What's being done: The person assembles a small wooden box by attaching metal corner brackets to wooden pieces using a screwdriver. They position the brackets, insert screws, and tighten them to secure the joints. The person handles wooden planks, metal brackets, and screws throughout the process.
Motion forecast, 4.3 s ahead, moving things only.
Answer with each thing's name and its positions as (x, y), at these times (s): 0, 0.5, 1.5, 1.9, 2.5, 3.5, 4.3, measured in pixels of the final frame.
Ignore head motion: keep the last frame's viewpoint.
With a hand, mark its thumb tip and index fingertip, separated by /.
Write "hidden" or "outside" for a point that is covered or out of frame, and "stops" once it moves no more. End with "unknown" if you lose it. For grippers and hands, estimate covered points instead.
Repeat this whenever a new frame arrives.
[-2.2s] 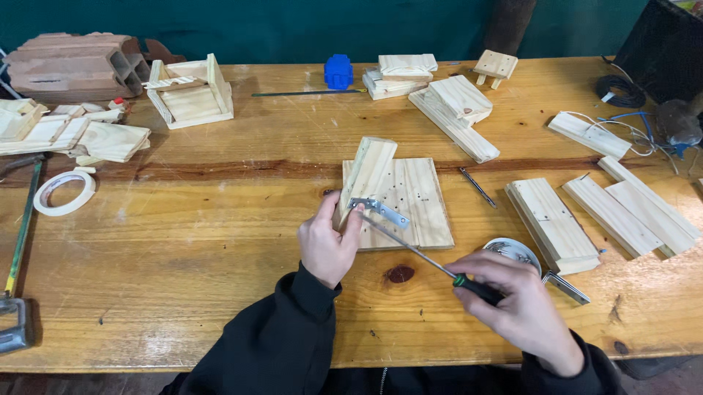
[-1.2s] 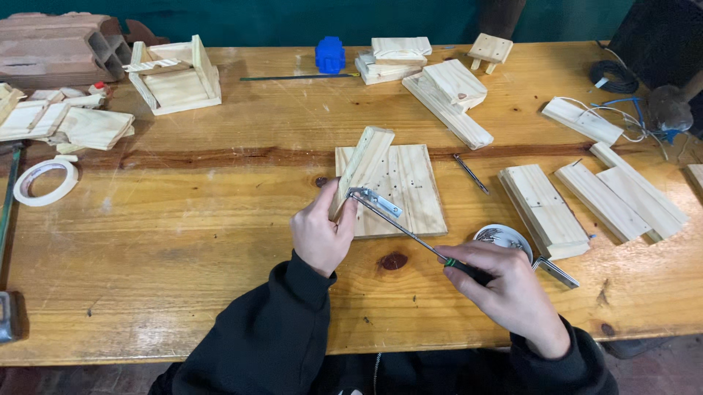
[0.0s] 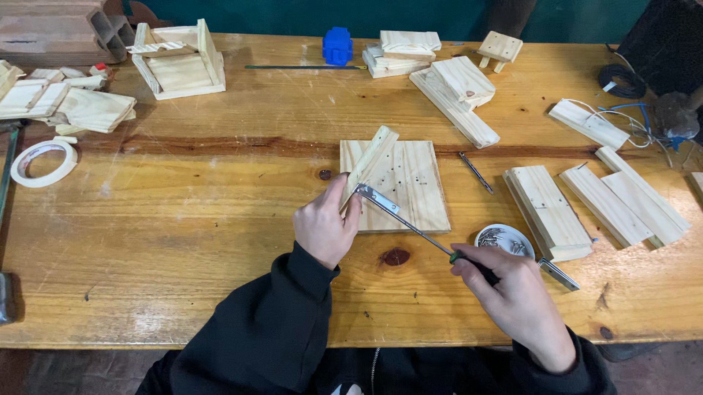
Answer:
right hand: (462, 266)/(454, 249) (465, 253)/(467, 278) (469, 249)/(455, 255) (462, 255)/(456, 241) (465, 249)/(457, 239) (460, 255)/(457, 236) (462, 249)/(451, 240)

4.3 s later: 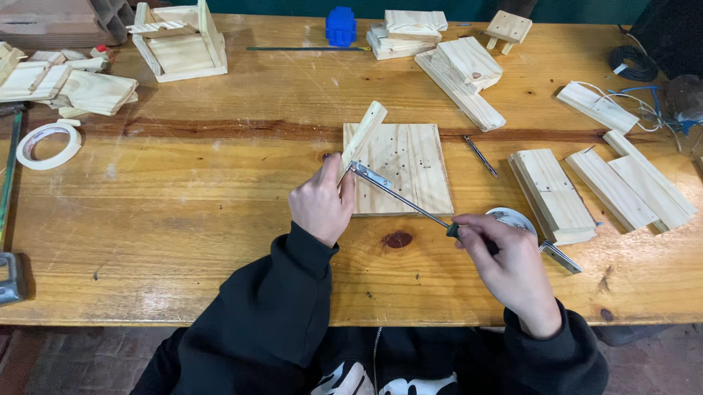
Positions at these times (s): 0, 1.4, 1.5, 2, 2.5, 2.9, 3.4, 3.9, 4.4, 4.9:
screwdriver with black and green handle: (440, 223) (452, 220) (476, 201) (465, 209) (481, 206) stops
short pine plank with screw holes: (359, 145) (361, 144) (360, 145) (389, 164) (428, 192) (438, 201) (415, 178) (417, 195) (416, 201) (413, 205)
metal corner bracket: (369, 173) (371, 176) (371, 176) (398, 195) (426, 215) (426, 224) (420, 207) (423, 220) (420, 222) (420, 214)
small metal screw: (351, 168) (353, 168) (351, 170) (379, 188) (414, 213) (426, 222) (430, 225) hidden hidden hidden
left hand: (347, 175)/(339, 159) (350, 177)/(340, 160) (350, 173)/(337, 157) (378, 190)/(368, 173) (407, 214)/(406, 195) (416, 219)/(421, 203) (403, 202)/(395, 184) (406, 211)/(401, 198) (406, 211)/(403, 203) (407, 212)/(404, 203)
right hand: (464, 232)/(453, 222) (463, 240)/(462, 222) (485, 223)/(488, 209) (466, 228)/(473, 220) (422, 229)/(427, 220) (426, 221)/(426, 221) (429, 225)/(432, 229) (509, 228)/(509, 222) (471, 225)/(471, 215) (449, 233)/(443, 229)

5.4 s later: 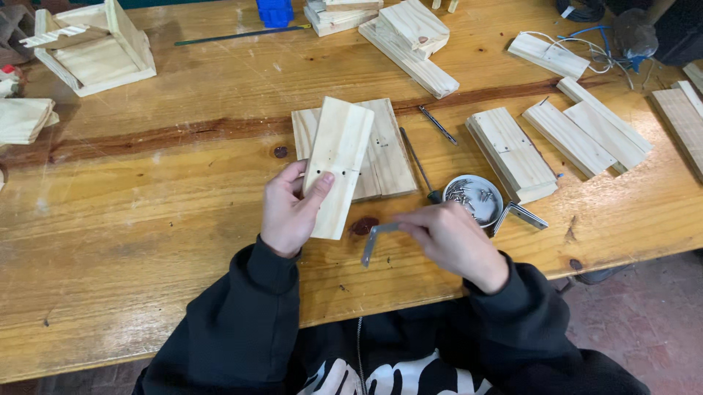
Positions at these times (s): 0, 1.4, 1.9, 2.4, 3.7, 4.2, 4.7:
short pine plank with screw holes: (335, 168) (380, 212) (430, 181) (519, 133) (519, 142) stops
metal corner bracket: (376, 229) (376, 242) (376, 242) (376, 242) (376, 235) (414, 199) (467, 194)
left hand: (333, 173)/(328, 166) (344, 206)/(351, 174) (378, 172)/(369, 152) (402, 193)/(394, 201) (393, 190)/(381, 203) (412, 219)/(412, 221) (445, 229)/(442, 220)
right hand: (408, 227)/(396, 223) (422, 227)/(425, 187) (463, 225)/(488, 172) (519, 180)/(562, 152) (407, 233)/(402, 235) (447, 200)/(439, 198) (505, 196)/(500, 195)

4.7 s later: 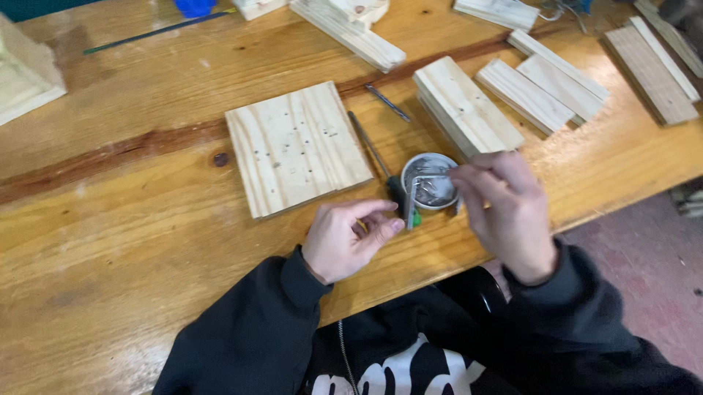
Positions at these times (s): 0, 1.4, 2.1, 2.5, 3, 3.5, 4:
metal corner bracket: (416, 179) (473, 185) (473, 190) stops
left hand: (399, 221)/(396, 210) (437, 231)/(446, 219) (441, 231)/(444, 225) (395, 231)/(385, 228) (289, 223)/(290, 212) (300, 226)/(288, 204) (325, 272)/(288, 225)
right hand: (456, 174)/(451, 174) (494, 200)/(496, 194) (488, 209)/(492, 200) (474, 213)/(475, 204) (353, 224)/(357, 192) (336, 236)/(345, 190) (337, 266)/(336, 212)

